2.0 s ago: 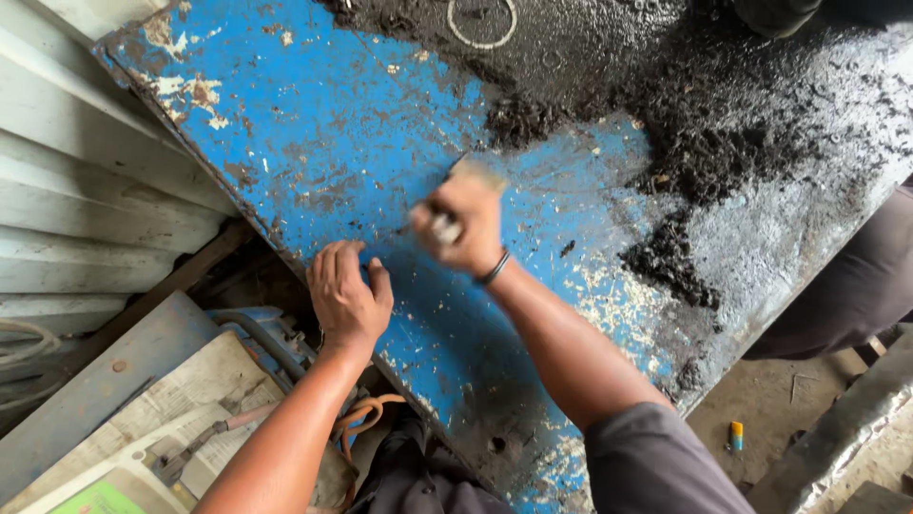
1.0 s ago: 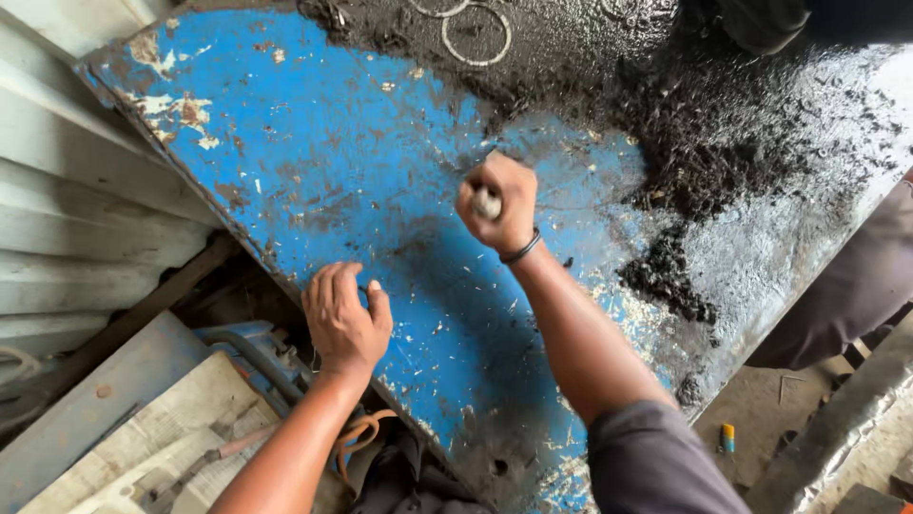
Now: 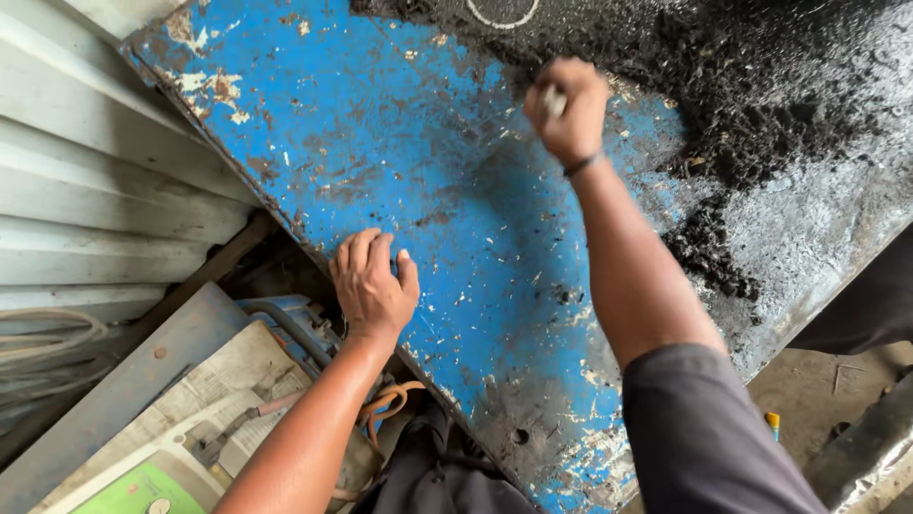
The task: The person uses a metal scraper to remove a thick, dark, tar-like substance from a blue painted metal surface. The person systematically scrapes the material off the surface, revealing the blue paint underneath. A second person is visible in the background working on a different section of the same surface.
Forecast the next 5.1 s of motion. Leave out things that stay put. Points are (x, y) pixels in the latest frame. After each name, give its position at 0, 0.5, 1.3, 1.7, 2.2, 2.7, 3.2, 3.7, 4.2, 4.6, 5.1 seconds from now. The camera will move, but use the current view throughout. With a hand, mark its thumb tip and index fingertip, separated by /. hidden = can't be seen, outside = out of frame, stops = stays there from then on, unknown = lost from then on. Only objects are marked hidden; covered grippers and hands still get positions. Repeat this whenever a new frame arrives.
metal scraper with wooden handle: (555, 94) (530, 72) (565, 26) (527, 59) (530, 43) (494, 180) (509, 297) (823, 179) (733, 161) (515, 324) (626, 288)
right hand: (525, 99)/(531, 97) (485, 110)/(489, 106) (524, 45)/(520, 49) (492, 83)/(502, 74) (512, 56)/(511, 53) (521, 159)/(517, 155) (521, 277)/(520, 274) (826, 173)/(812, 177) (732, 125)/(733, 143) (534, 329)/(510, 318) (599, 277)/(576, 272)

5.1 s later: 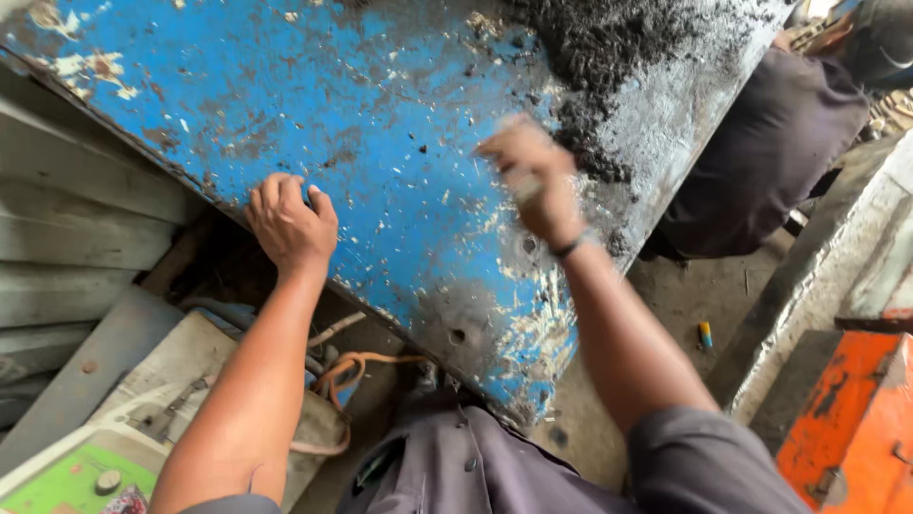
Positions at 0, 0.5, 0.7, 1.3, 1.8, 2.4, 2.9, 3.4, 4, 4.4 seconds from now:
metal scraper with wooden handle: (519, 168) (650, 28) (654, 55) (538, 302) (636, 254) (646, 252) (590, 261) (567, 334) (614, 260) (601, 275)
left hand: (311, 191)/(302, 188) (312, 188)/(301, 184) (317, 185)/(305, 180) (371, 221)/(361, 208) (452, 320)/(435, 296) (460, 330)/(442, 292) (447, 325)/(432, 290) (442, 307)/(430, 307) stops
right hand: (496, 165)/(476, 165) (659, 1)/(643, 10) (636, 51)/(634, 46) (526, 291)/(505, 281) (606, 288)/(591, 271) (626, 260)/(630, 249) (558, 275)/(562, 276) (563, 334)/(552, 324) (614, 260)/(604, 252) (592, 282)/(585, 277)

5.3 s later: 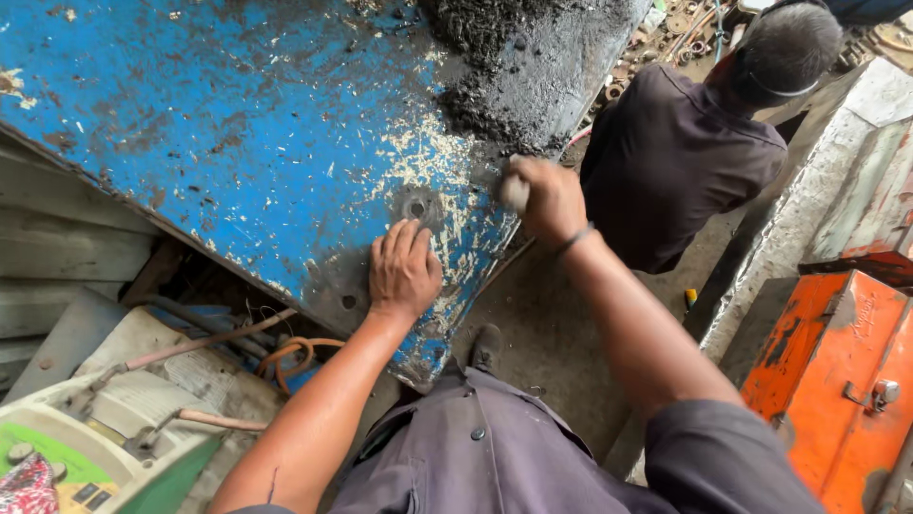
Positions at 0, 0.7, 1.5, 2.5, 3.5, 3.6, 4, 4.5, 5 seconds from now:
metal scraper with wooden handle: (516, 181) (498, 211) (510, 172) (476, 221) (459, 247) (486, 193) (472, 187) (450, 224) (476, 190)
right hand: (513, 199)/(504, 192) (488, 223)/(481, 218) (501, 177)/(497, 182) (478, 228)/(469, 222) (473, 227)/(460, 222) (482, 208)/(472, 199) (464, 198)/(463, 191) (460, 214)/(453, 202) (467, 203)/(457, 191)

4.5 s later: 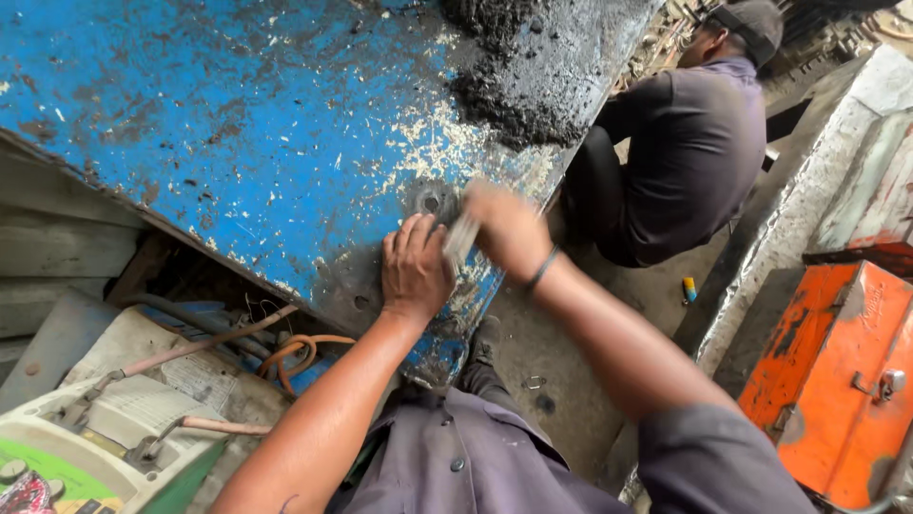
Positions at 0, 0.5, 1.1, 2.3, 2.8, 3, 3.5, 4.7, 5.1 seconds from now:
metal scraper with wooden handle: (469, 223) (498, 188) (498, 164) (534, 130) (531, 196) (552, 171) (576, 186) (580, 198) (550, 301)
left hand: (440, 252)/(438, 225) (438, 253)/(435, 226) (438, 252)/(436, 227) (439, 249)/(436, 224) (436, 244)/(434, 219) (439, 245)/(437, 220) (436, 239)/(434, 215) (430, 232)/(430, 210) (435, 223)/(438, 204)
right hand: (480, 212)/(473, 200) (488, 202)/(479, 189) (492, 168)/(493, 156) (530, 135)/(526, 128) (532, 175)/(523, 177) (562, 162)/(547, 152) (564, 177)/(561, 175) (578, 189)/(567, 183) (519, 296)/(521, 283)

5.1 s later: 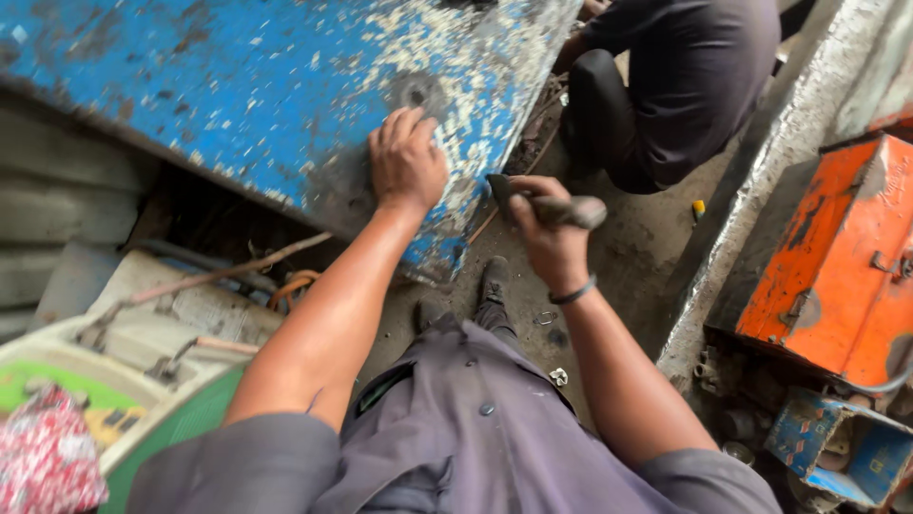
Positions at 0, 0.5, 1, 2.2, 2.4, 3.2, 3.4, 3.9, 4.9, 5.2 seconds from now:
metal scraper with wooden handle: (542, 204) (524, 223) (477, 283) (495, 323) (499, 331) (451, 290) (422, 278) (402, 254) (338, 231) (345, 244)
left hand: (428, 145)/(431, 126) (418, 198)/(425, 200) (438, 286)/(455, 280) (447, 314)/(448, 287) (448, 315)/(450, 286) (404, 276)/(400, 246) (388, 269)/(383, 234) (359, 248)/(354, 215) (300, 220)/(292, 187) (302, 226)/(305, 199)
right hand: (512, 201)/(513, 188) (496, 227)/(504, 205) (442, 287)/(438, 261) (521, 352)/(503, 323) (516, 362)/(501, 319) (465, 328)/(452, 283) (438, 312)/(426, 266) (418, 291)/(406, 246) (343, 253)/(330, 214) (359, 266)/(343, 233)

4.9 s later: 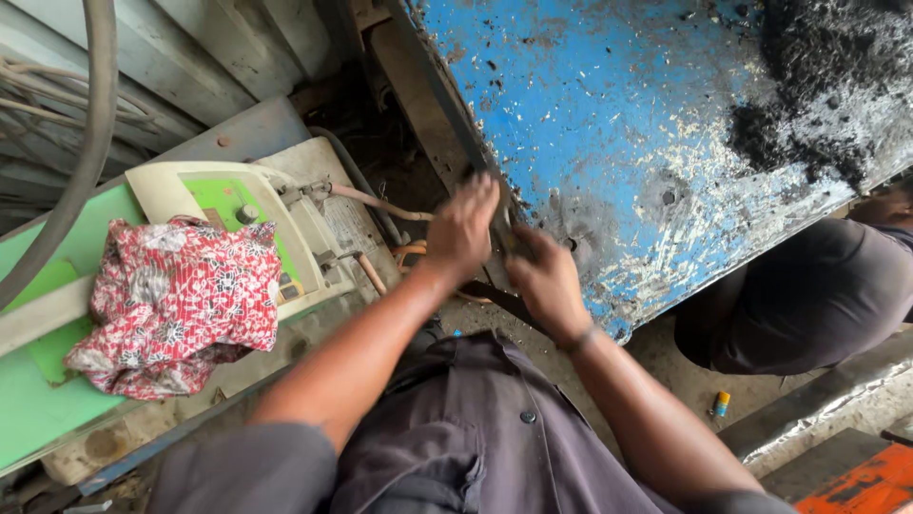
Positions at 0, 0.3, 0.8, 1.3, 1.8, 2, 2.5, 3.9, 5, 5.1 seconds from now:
metal scraper with wooden handle: (509, 237) (514, 252) (514, 280) (502, 245) (489, 211) (491, 218) (466, 162) (448, 146) (435, 115) (432, 113)
left hand: (480, 208)/(493, 180) (486, 215)/(499, 196) (486, 240)/(498, 219) (476, 209)/(487, 192) (464, 179)/(476, 162) (459, 182)/(473, 163) (440, 137)/(454, 113) (422, 139)/(434, 108) (407, 99)/(410, 70) (406, 101)/(409, 71)
right hand: (511, 258)/(516, 221) (525, 278)/(521, 243) (515, 307)/(522, 265) (509, 282)/(515, 239) (497, 243)/(497, 208) (494, 240)/(496, 203) (472, 183)/(472, 153) (448, 167)/(451, 138) (436, 139)/(437, 112) (435, 135)/(437, 108)

